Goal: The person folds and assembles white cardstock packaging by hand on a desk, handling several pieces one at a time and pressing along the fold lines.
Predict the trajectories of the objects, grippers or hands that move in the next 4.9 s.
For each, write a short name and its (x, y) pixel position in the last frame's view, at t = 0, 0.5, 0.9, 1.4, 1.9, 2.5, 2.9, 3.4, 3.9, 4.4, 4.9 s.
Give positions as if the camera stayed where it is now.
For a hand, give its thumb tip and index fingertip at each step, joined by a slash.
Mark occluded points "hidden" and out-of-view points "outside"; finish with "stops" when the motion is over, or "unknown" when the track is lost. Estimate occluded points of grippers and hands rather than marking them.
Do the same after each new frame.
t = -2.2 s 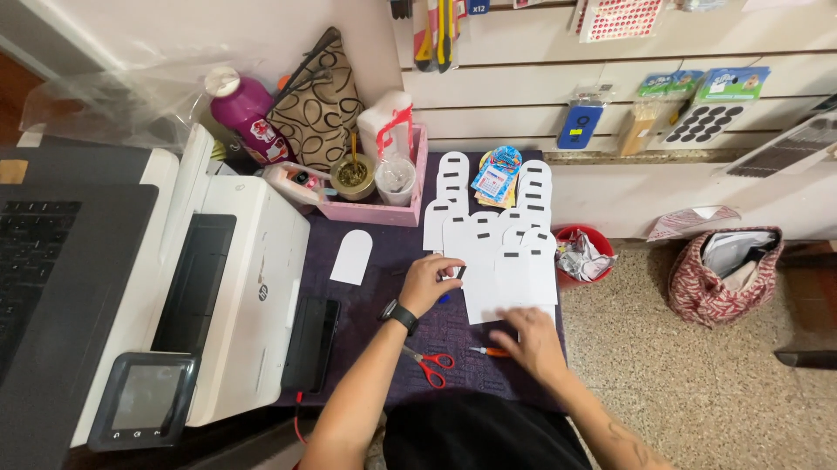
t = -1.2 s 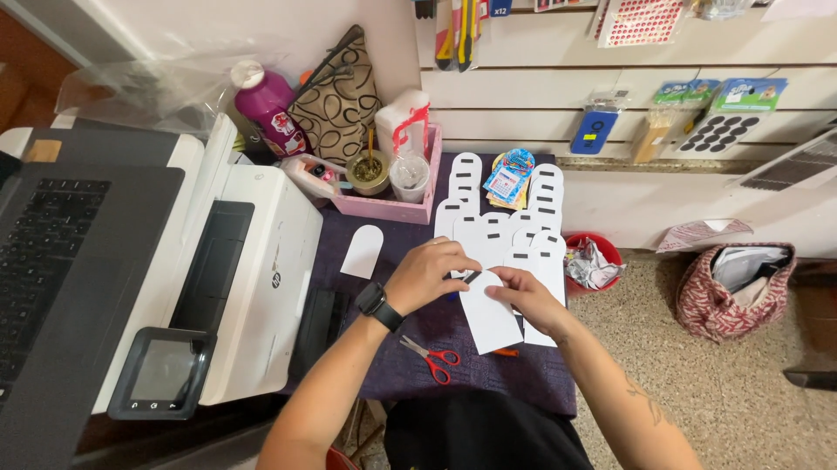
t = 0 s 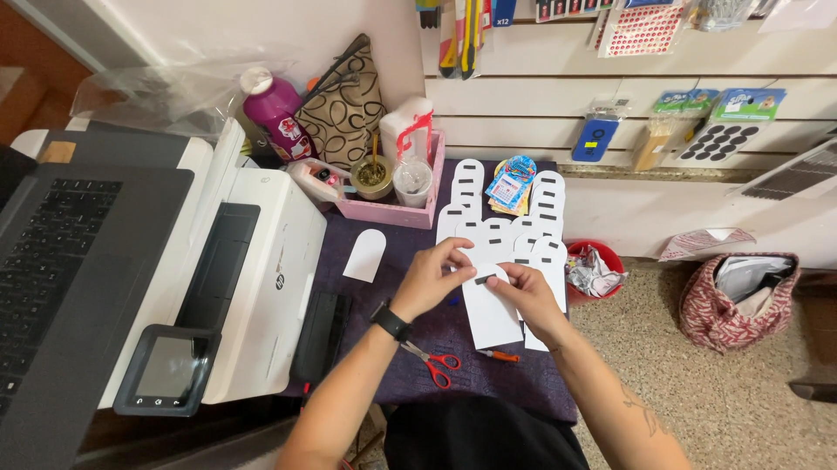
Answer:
white arched card: (492, 308) (490, 301) (488, 299) (487, 292) (490, 275) (489, 274) (491, 273) (493, 273) stops
small black magnet strip: (484, 279) (488, 272) (491, 271) (489, 270) (494, 256) (495, 256) (497, 254) (499, 254) stops
left hand: (473, 274)/(473, 246) (480, 281)/(471, 249) (482, 275)/(474, 246) (482, 274)/(475, 246) (487, 259)/(472, 237) (490, 258)/(471, 234) (492, 257)/(474, 235) (495, 257)/(477, 234) stops
right hand: (483, 280)/(479, 276) (485, 275)/(483, 268) (485, 274)/(482, 266) (485, 270)/(483, 269) (498, 254)/(500, 260) (497, 261)/(505, 237) (501, 259)/(515, 242) (502, 259)/(513, 242) (504, 256)/(534, 251) (507, 256)/(539, 248) (505, 254)/(529, 242)

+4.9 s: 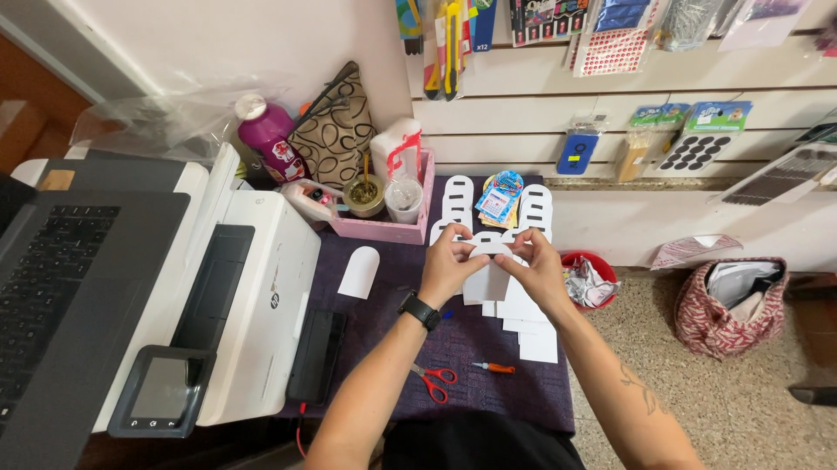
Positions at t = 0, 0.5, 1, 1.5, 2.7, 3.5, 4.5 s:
left hand: (485, 261)/(469, 239) (487, 262)/(474, 239) (487, 262)/(472, 239) (486, 262)/(469, 238) (485, 263)/(470, 248) (487, 267)/(474, 250) (447, 234)/(451, 262)

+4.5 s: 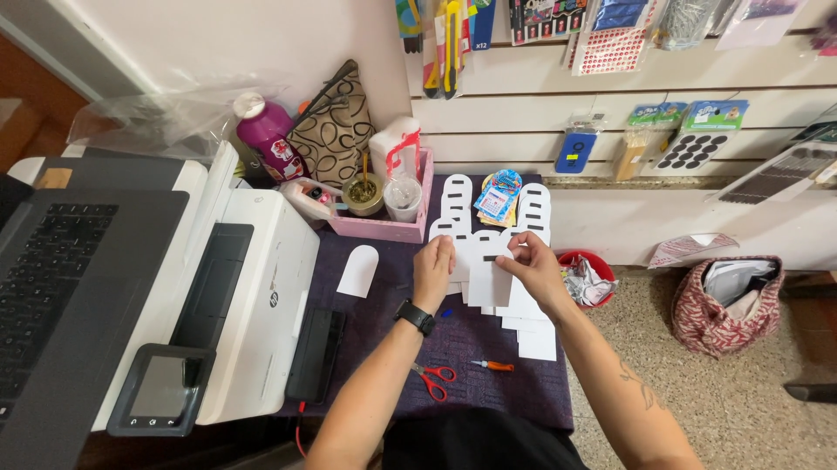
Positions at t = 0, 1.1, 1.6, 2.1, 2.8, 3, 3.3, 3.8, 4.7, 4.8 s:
white arched card: (489, 277) (487, 283) (489, 285) (478, 295) (526, 300) (522, 299) (509, 294) stops
white arched card: (358, 272) (358, 272) (358, 272) (358, 272) (358, 272) (358, 272) (358, 272) (364, 276) (389, 325) (416, 337)
small black magnet strip: (490, 258) (489, 263) (490, 264) (475, 275) (527, 292) (526, 289) stops
small black magnet strip: hidden hidden hidden hidden hidden (416, 310) (416, 310) (416, 310) (441, 299) (456, 291)
left hand: (446, 235)/(451, 263) (485, 267)/(469, 247) (484, 267)/(468, 247) (471, 277)/(453, 259) (423, 325)/(420, 314) (390, 319)/(387, 313) (374, 308)/(368, 300) (360, 288)/(336, 262) (384, 322)/(377, 316) (411, 328)/(406, 324)
right hand: (496, 263)/(508, 250) (492, 267)/(506, 254) (493, 265)/(522, 256) (491, 301)/(497, 287) (540, 320)/(542, 314) (543, 317)/(549, 309) (536, 332)/(538, 321) (511, 341)/(510, 329) (441, 301)/(444, 299) (459, 296)/(461, 294)

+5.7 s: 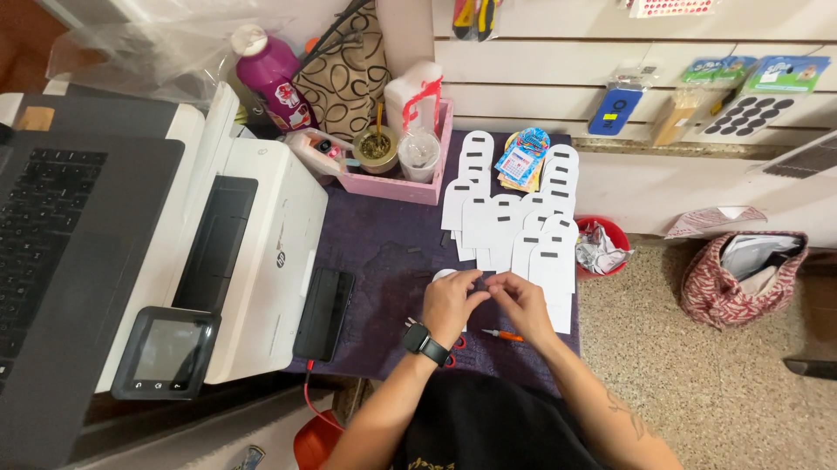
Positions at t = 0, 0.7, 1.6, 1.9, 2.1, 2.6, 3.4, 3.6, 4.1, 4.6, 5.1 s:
small orange glue tube: (506, 336) (509, 316) (522, 284) stops
left hand: (488, 295)/(483, 275) (480, 286)/(478, 262) (489, 285)/(488, 259) stops
right hand: (490, 288)/(482, 283) (509, 322)/(508, 316) (514, 287)/(514, 285) (513, 289)/(512, 288) (513, 285)/(512, 284) (511, 290)/(512, 289) (511, 293)/(510, 292) (512, 293)/(511, 291) stops

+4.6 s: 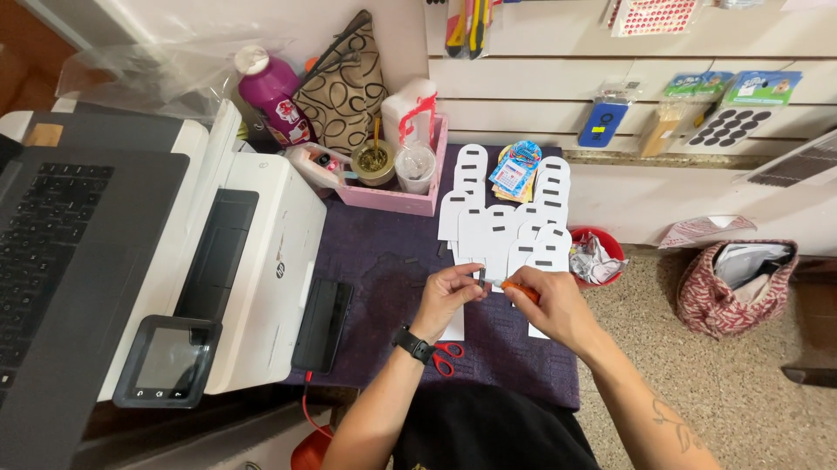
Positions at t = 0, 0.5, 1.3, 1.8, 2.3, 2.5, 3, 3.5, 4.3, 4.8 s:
white arched card: (454, 320) (454, 320) (454, 320) (454, 320) (454, 320) (454, 320) (454, 320) (454, 320) (422, 313) (414, 312)
small black magnet strip: (481, 277) (481, 278) (479, 278) (480, 278) (452, 282) (438, 283) (444, 303) (442, 302) (447, 295) (437, 295)
small orange glue tube: (518, 289) (517, 288) (520, 287) (519, 288) (497, 332) stops
left hand: (482, 287)/(481, 264) (482, 288)/(481, 265) (481, 288)/(480, 263) (481, 289)/(480, 265) (454, 293)/(453, 269) (441, 295)/(436, 267) (439, 309)/(444, 302) (439, 309)/(443, 301) (434, 303)/(432, 277) (429, 306)/(425, 290)
right hand: (510, 293)/(508, 291) (509, 292)/(506, 290) (511, 292)/(510, 289) (510, 291)/(509, 287) (498, 334)/(496, 328) (498, 337)/(498, 321) (474, 299)/(469, 284) (461, 294)/(460, 285) (453, 299)/(453, 291) (444, 297)/(444, 291)

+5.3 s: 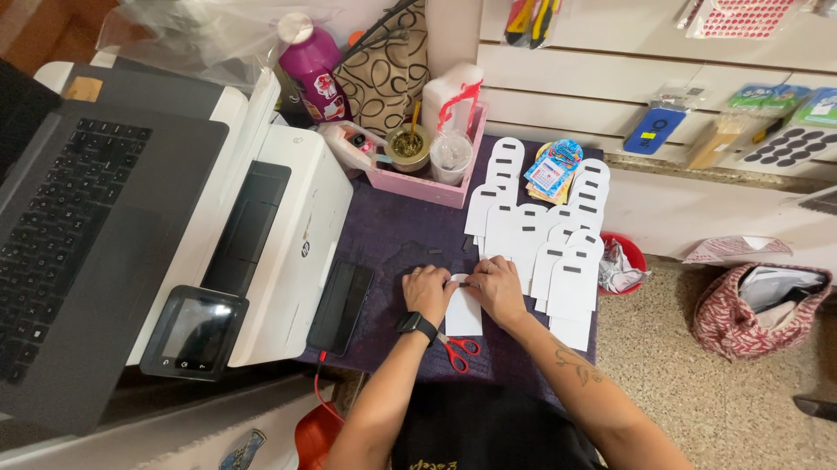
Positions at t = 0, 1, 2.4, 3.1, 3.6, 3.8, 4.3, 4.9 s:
white arched card: (463, 307) (469, 308) (613, 258) (717, 259) (702, 254) (699, 253) (689, 248) (683, 249)
small black magnet strip: (462, 283) (460, 282) (547, 216) (596, 195) (593, 194) (592, 194) stops
left hand: (457, 284)/(449, 279) (454, 282)/(452, 273) (534, 218)/(524, 194) (584, 194)/(577, 201) (582, 190)/(574, 196) (587, 196)/(574, 193) (586, 206)/(573, 199) (583, 199)/(572, 201)
right hand: (467, 289)/(468, 282) (481, 299)/(479, 269) (550, 222)/(554, 206) (600, 199)/(603, 177) (600, 194)/(603, 175) (599, 193)/(603, 179) (592, 196)/(602, 181) (589, 197)/(601, 183)

